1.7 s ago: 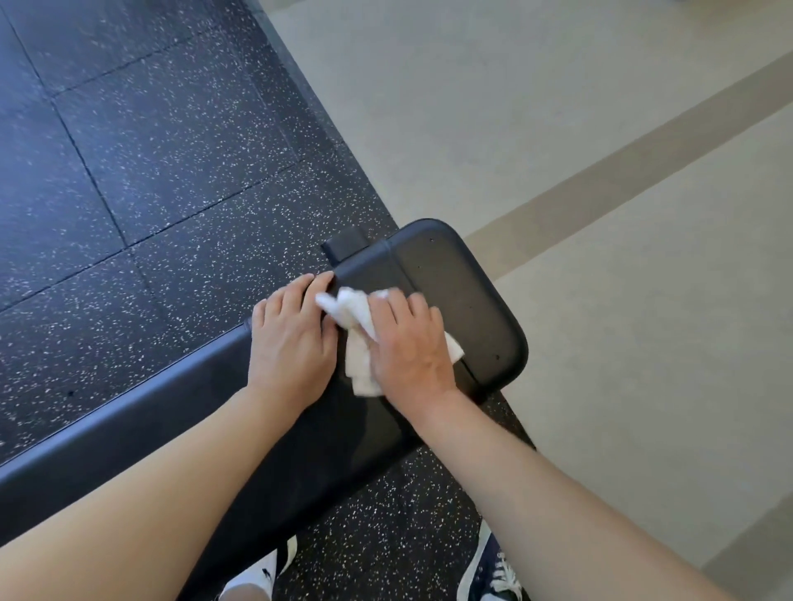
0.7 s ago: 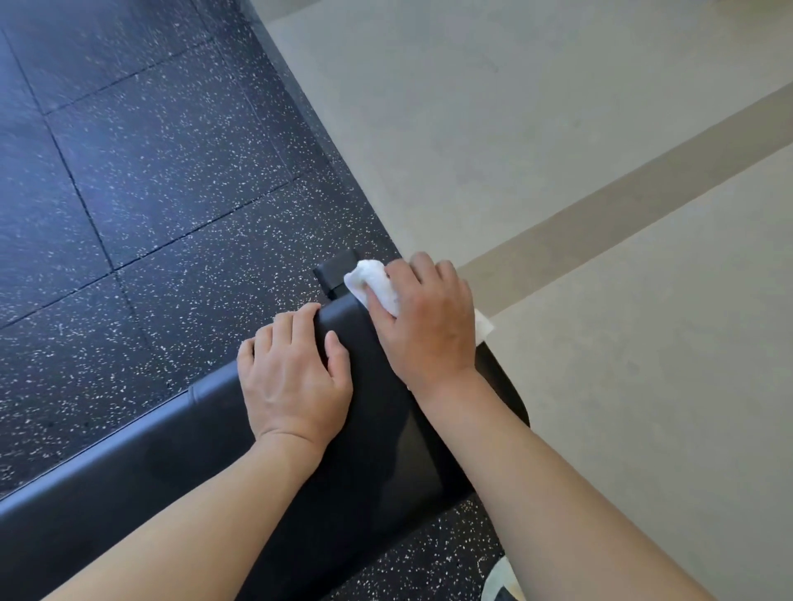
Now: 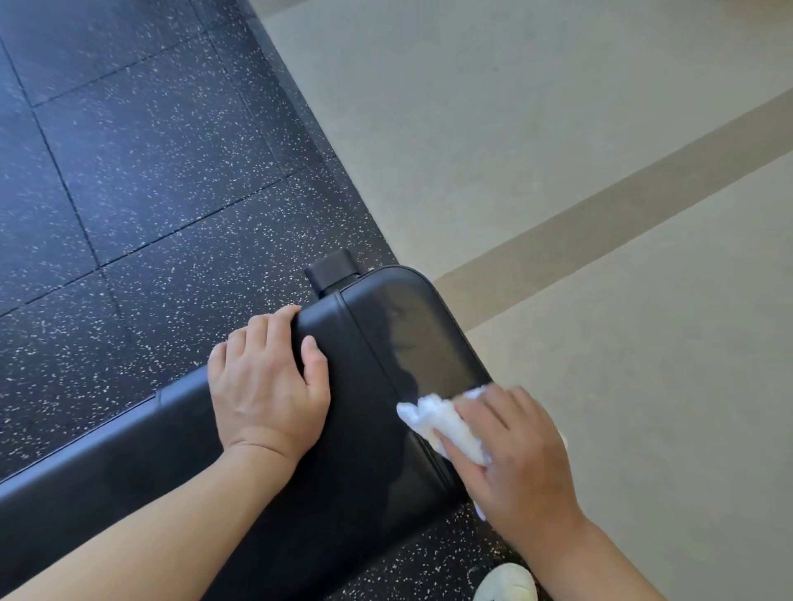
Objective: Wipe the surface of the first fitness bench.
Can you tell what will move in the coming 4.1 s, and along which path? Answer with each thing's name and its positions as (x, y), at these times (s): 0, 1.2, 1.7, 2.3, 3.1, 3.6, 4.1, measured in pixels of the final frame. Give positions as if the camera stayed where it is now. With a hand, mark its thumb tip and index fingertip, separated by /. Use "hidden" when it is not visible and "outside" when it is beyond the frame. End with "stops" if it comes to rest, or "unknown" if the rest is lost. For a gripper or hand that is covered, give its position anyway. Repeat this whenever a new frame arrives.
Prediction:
white cloth: (461, 430) (397, 304) (339, 290) (280, 323) (178, 390) (358, 326) (356, 284)
left hand: (303, 340)/(288, 317) (303, 342)/(288, 317) (306, 345)/(292, 321) (244, 371)/(249, 354) (112, 427)/(135, 431) (294, 319)/(296, 340) (315, 285)/(310, 327)
right hand: (447, 422)/(454, 417) (382, 284)/(395, 283) (315, 268)/(348, 281) (262, 306)/(279, 319) (155, 367)/(177, 380) (353, 301)/(365, 292) (346, 252)/(362, 269)

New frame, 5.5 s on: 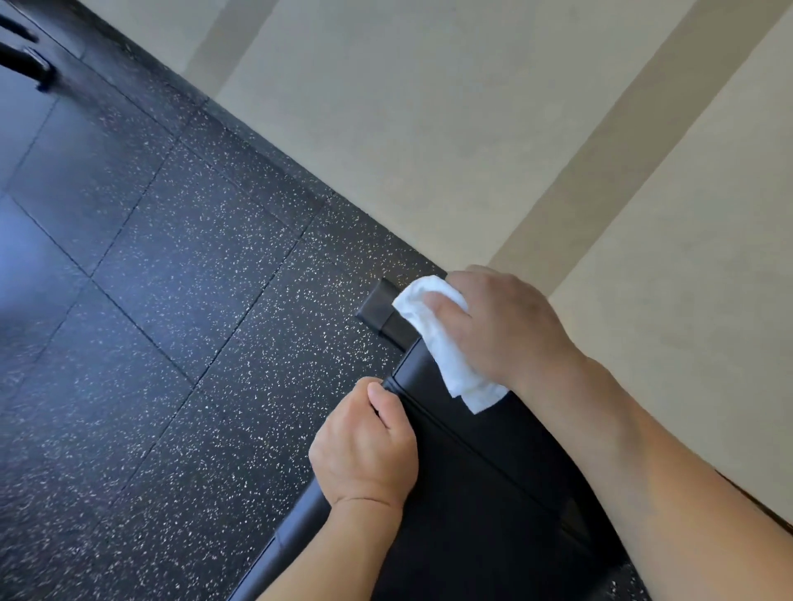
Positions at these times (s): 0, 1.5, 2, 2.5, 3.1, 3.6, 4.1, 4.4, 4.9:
white cloth: (449, 337) (539, 384) (628, 458) outside (499, 460) (525, 386) (438, 571) outside (315, 469)
left hand: (368, 390)/(383, 410) (366, 389)/(375, 430) (364, 383)/(378, 414) (370, 391)/(381, 403) (361, 387)/(378, 417) (361, 383)/(375, 419) (365, 463)/(357, 428) outside/(262, 548) outside/(257, 559)
right hand: (437, 291)/(460, 316) (535, 337)/(551, 378) (660, 424)/(643, 452) outside (492, 449)/(501, 436) (518, 359)/(540, 353) (422, 539)/(444, 560) outside (280, 456)/(305, 430)

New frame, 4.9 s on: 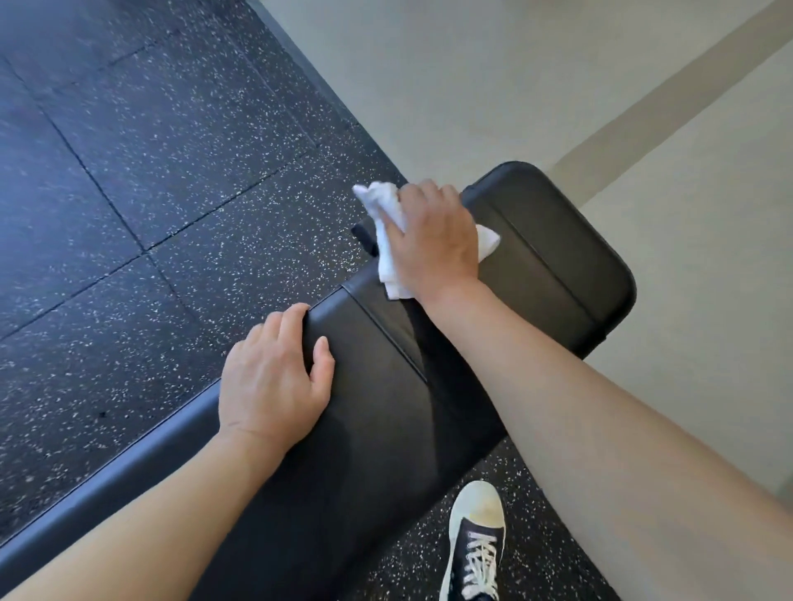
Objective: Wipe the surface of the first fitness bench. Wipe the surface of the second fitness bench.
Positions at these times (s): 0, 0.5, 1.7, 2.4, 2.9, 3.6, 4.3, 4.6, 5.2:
white cloth: (399, 235) (474, 274) (403, 371) (516, 582) hidden hidden hidden hidden hidden
left hand: (320, 341)/(301, 319) (320, 341)/(299, 318) (319, 341)/(297, 313) (98, 491)/(109, 387) unknown
right hand: (383, 206)/(400, 202) (474, 249)/(478, 250) (397, 344)/(399, 346) (520, 558)/(529, 540) unknown

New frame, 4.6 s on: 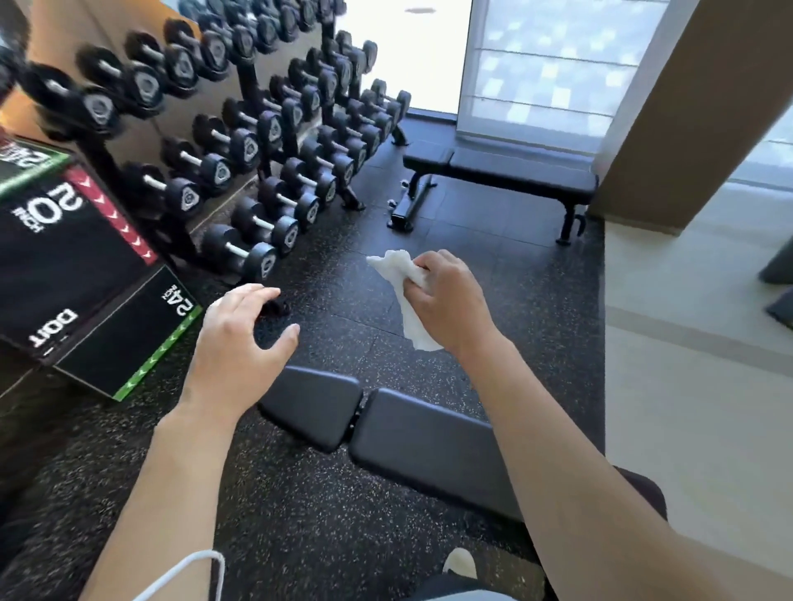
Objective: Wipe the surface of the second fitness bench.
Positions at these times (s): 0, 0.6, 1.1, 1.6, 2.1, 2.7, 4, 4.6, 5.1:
white cloth: (411, 295) (77, 371) outside (73, 232) (92, 193) (70, 161) (247, 107) (275, 68) (322, 63)
left hand: (292, 330)/(277, 296) outside outside outside (9, 203)/(8, 186) (0, 160)/(10, 143) (209, 95)/(217, 85) (251, 62)/(258, 50) (297, 54)/(303, 44)
right hand: (410, 279)/(414, 274) (36, 352)/(82, 340) outside (56, 210)/(88, 220) (82, 173)/(103, 184) (71, 144)/(79, 156) (254, 91)/(257, 104) (281, 54)/(282, 65) (326, 48)/(329, 60)

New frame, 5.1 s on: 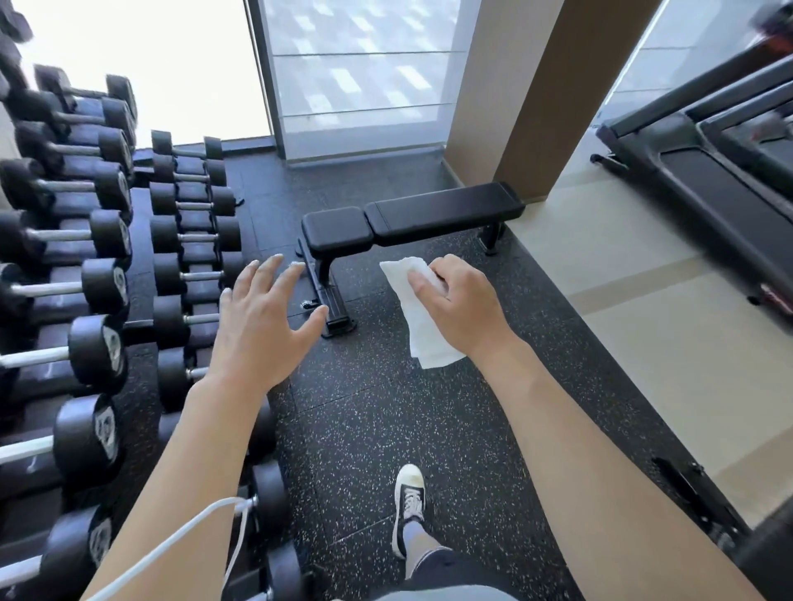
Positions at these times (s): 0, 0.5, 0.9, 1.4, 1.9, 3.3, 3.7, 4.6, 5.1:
white cloth: (421, 310) (439, 198) (411, 166) (356, 89) (356, 75) (320, 203) (314, 221) (317, 226) (337, 216)
left hand: (322, 307)/(298, 263) (365, 198)/(345, 171) (348, 158)/(332, 137) (296, 89)/(284, 73) (305, 75)/(293, 64) (308, 218)/(301, 210) (316, 238)/(304, 229) (310, 242)/(304, 231) (312, 224)/(304, 218)
right hand: (416, 274)/(435, 297) (434, 172)/(452, 188) (407, 141)/(420, 158) (352, 67)/(368, 78) (351, 56)/(366, 67) (314, 197)/(319, 198) (310, 217)/(314, 216) (316, 220)/(317, 222) (334, 208)/(339, 210)

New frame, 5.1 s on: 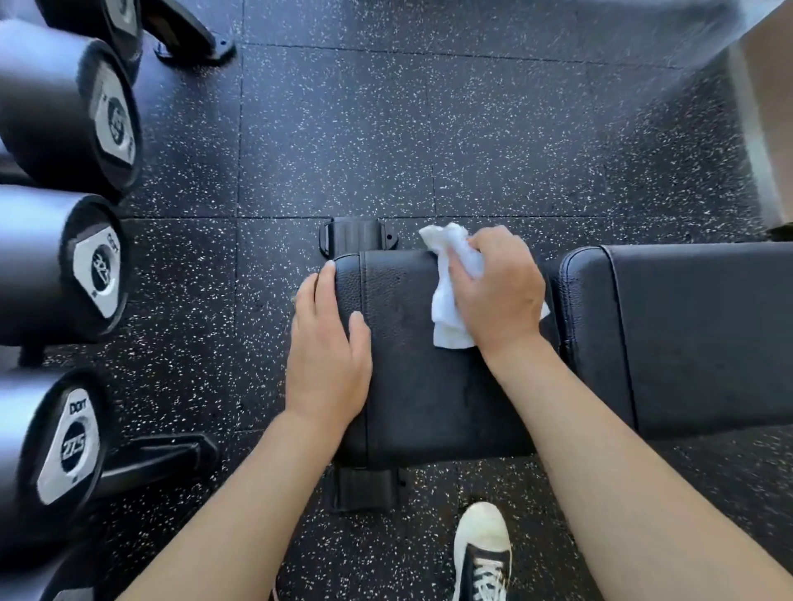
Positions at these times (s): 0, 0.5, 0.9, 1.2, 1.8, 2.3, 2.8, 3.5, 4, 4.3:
white cloth: (458, 285) (467, 275) (391, 265) (495, 281) (431, 306) (449, 263) (503, 409) (507, 374) (491, 437) (531, 351)
left hand: (352, 314)/(327, 268) (347, 313)/(327, 265) (346, 317)/(325, 268) (345, 314)/(323, 267) (345, 314)/(322, 267) (344, 316)/(322, 269) (344, 314)/(321, 268) (343, 314)/(323, 269) (369, 354)/(407, 294) (438, 290)/(444, 252)
right hand: (456, 249)/(475, 263) (469, 246)/(485, 256) (385, 233)/(398, 240) (495, 248)/(510, 260) (428, 277)/(438, 286) (437, 230)/(457, 238) (487, 391)/(497, 389) (506, 345)/(524, 363) (488, 415)/(493, 418) (529, 316)/(543, 332)

